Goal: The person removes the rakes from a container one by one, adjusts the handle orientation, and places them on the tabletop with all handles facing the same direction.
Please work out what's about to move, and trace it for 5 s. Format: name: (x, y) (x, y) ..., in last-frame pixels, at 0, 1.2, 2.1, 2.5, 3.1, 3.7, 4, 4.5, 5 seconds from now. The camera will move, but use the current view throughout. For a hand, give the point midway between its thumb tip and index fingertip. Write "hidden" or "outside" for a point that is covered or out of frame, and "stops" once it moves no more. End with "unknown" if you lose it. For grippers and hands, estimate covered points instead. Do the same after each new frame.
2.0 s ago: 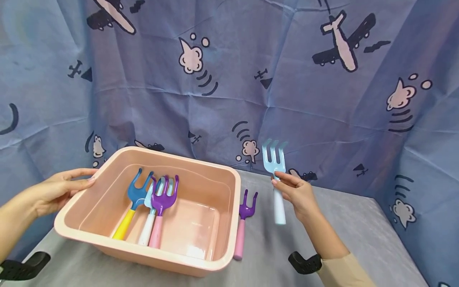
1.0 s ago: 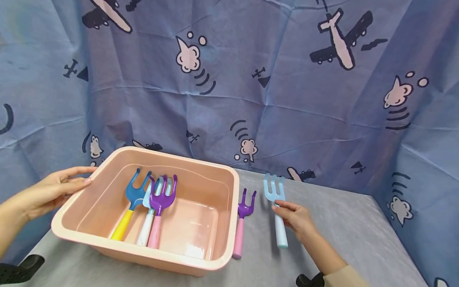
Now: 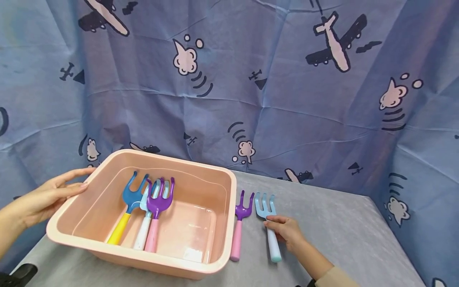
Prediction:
right hand: (272, 220) (273, 226) (275, 226) (283, 209) (283, 190) (271, 173) (263, 169) (249, 162) (232, 156)

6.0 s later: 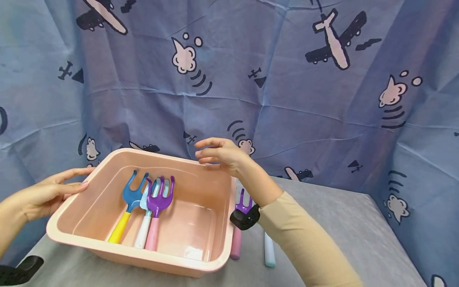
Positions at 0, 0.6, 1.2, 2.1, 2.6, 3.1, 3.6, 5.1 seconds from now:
right hand: (204, 151) (181, 157) (164, 166) (145, 166) (146, 171) (153, 178) (161, 182) (164, 229)

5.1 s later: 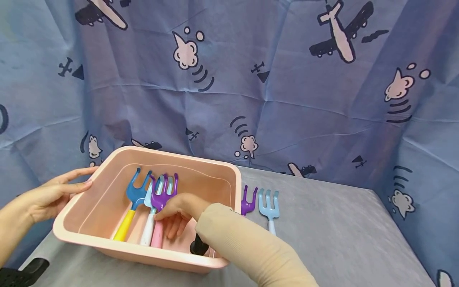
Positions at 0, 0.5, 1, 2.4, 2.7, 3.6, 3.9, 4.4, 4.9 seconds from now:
purple rake with pink handle: (160, 212) (159, 211) (160, 212) (137, 192) (139, 187) (148, 156) (169, 145) (210, 135) (241, 135)
right hand: (168, 227) (169, 225) (167, 227) (143, 199) (144, 192) (155, 158) (176, 147) (215, 139) (246, 139)

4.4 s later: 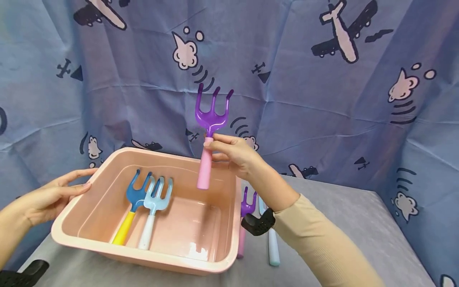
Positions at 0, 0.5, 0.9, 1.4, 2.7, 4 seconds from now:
purple rake with pink handle: (209, 138) (240, 137) (251, 145) (270, 159) (299, 183) (300, 208)
right hand: (215, 141) (245, 141) (256, 148) (274, 160) (300, 182) (306, 207)

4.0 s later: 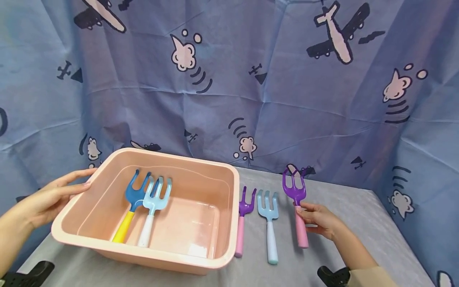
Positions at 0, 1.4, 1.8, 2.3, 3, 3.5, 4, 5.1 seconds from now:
purple rake with pink handle: (298, 207) (297, 224) (296, 225) (294, 224) (292, 225) stops
right hand: (303, 206) (302, 222) (302, 222) (302, 223) (303, 225) (305, 219) (301, 204) (288, 184)

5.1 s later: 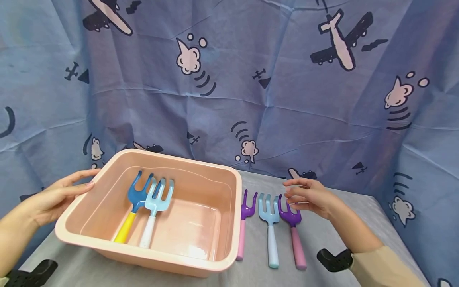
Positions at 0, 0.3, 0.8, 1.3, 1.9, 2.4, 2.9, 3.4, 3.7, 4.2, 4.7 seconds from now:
right hand: (290, 188) (279, 183) (268, 176) (254, 168) (233, 160) (217, 155) (202, 152) (192, 155) (180, 158) (165, 167) (155, 169)

